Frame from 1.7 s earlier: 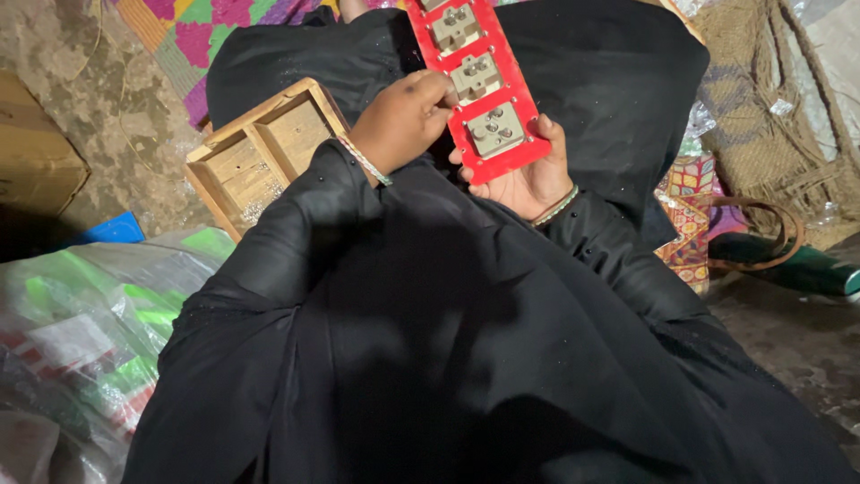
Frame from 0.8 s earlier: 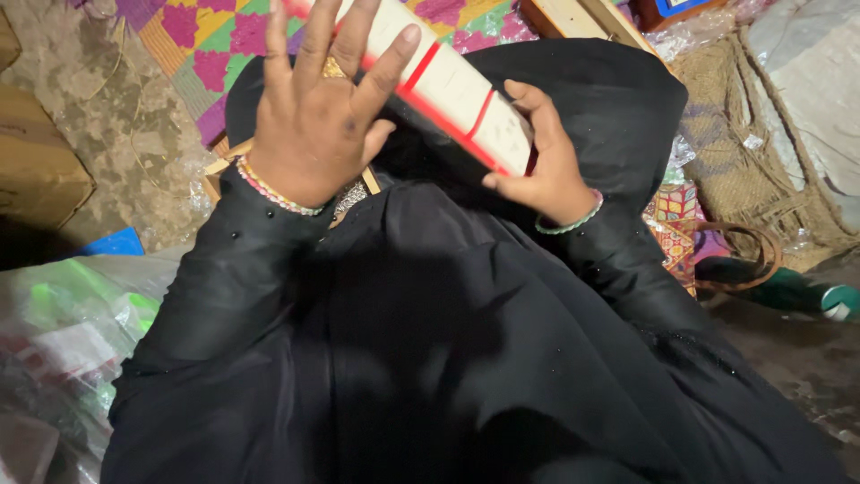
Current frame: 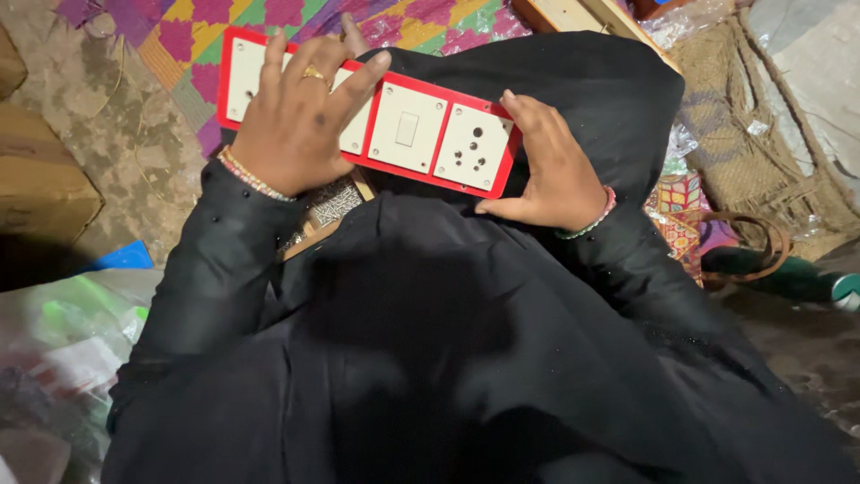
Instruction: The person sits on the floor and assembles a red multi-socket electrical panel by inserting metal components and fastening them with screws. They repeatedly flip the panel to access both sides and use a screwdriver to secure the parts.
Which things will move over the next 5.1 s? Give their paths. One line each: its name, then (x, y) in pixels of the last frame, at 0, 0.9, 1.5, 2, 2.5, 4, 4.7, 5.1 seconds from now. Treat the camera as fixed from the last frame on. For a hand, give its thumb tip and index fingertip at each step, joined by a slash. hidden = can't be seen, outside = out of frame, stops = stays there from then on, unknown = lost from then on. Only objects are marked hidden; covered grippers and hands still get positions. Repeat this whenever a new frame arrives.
red socket and switch panel: (370, 114) (430, 129) (426, 125) (425, 124) (431, 133) (428, 128) (428, 134) (443, 129)
left hand: (368, 140)/(381, 55) (390, 158)/(396, 86) (289, 171)/(291, 173) (297, 164)/(295, 171) (305, 178)/(302, 182) (512, 110)/(502, 107) (485, 147)/(515, 115) (467, 184)/(459, 152)
right hand: (477, 211)/(507, 95) (498, 183)/(520, 119) (492, 171)/(510, 94) (489, 171)/(511, 93) (496, 183)/(508, 96) (488, 189)/(526, 72) (492, 185)/(531, 71) (495, 176)/(519, 87)

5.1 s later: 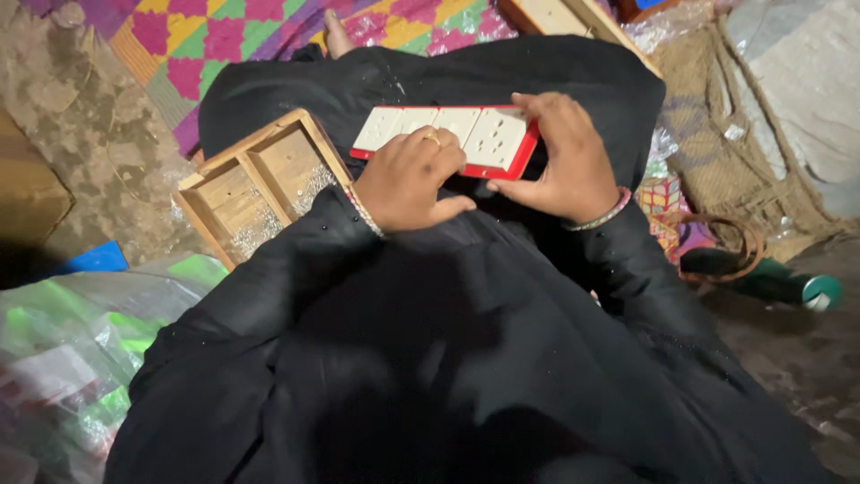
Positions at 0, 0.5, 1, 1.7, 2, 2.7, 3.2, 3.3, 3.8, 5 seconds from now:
red socket and switch panel: (443, 137) (452, 131) (462, 113) (467, 92) (464, 94) (466, 100) (468, 103) (469, 102) (478, 100) (469, 103)
left hand: (464, 191)/(458, 159) (448, 148)/(443, 138) (459, 98)/(449, 86) (198, 177)/(199, 172) (237, 195)/(237, 193) (250, 187)/(249, 188) (252, 162)/(241, 153) (282, 148)/(274, 138) (464, 126)/(463, 110) (515, 138)/(520, 123)
right hand: (492, 184)/(518, 99) (529, 140)/(526, 116) (525, 142)/(547, 139) (550, 126)/(546, 128) (545, 125)/(545, 130) (543, 136)/(542, 142) (539, 138)/(536, 145) (538, 137)/(536, 145) (538, 134)/(542, 145) (527, 138)/(526, 147)

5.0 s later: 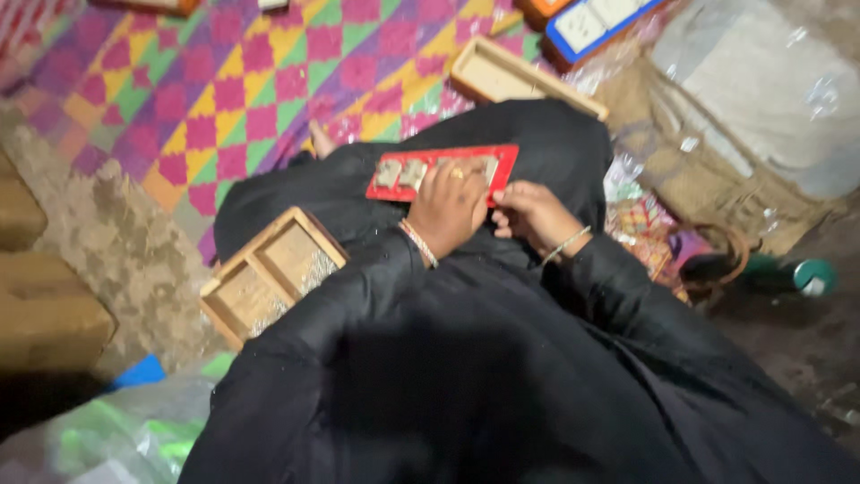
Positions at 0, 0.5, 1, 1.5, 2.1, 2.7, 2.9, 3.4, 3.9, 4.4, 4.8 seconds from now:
left hand: (484, 195)/(484, 182) (481, 195)/(484, 183) (482, 196)/(481, 186) (485, 183)/(481, 179) (479, 188)/(484, 182) (482, 188)/(484, 181) (474, 189)/(477, 178) (304, 210)/(294, 211) (267, 274)/(257, 272) (281, 299)/(279, 297) (268, 304)/(264, 301)

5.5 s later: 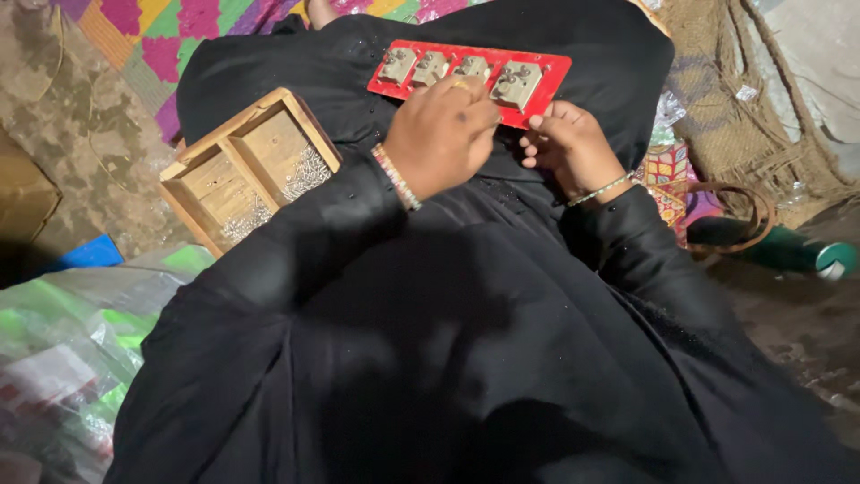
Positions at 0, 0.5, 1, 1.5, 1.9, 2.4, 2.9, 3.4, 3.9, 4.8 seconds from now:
left hand: (485, 128)/(486, 121) (512, 118)/(513, 108) (511, 134)/(515, 121) (517, 113)/(513, 110) (507, 120)/(516, 116) (506, 124)/(518, 118) (503, 133)/(519, 123) (502, 137)/(515, 126) (498, 138)/(507, 125) (484, 140)/(513, 120)

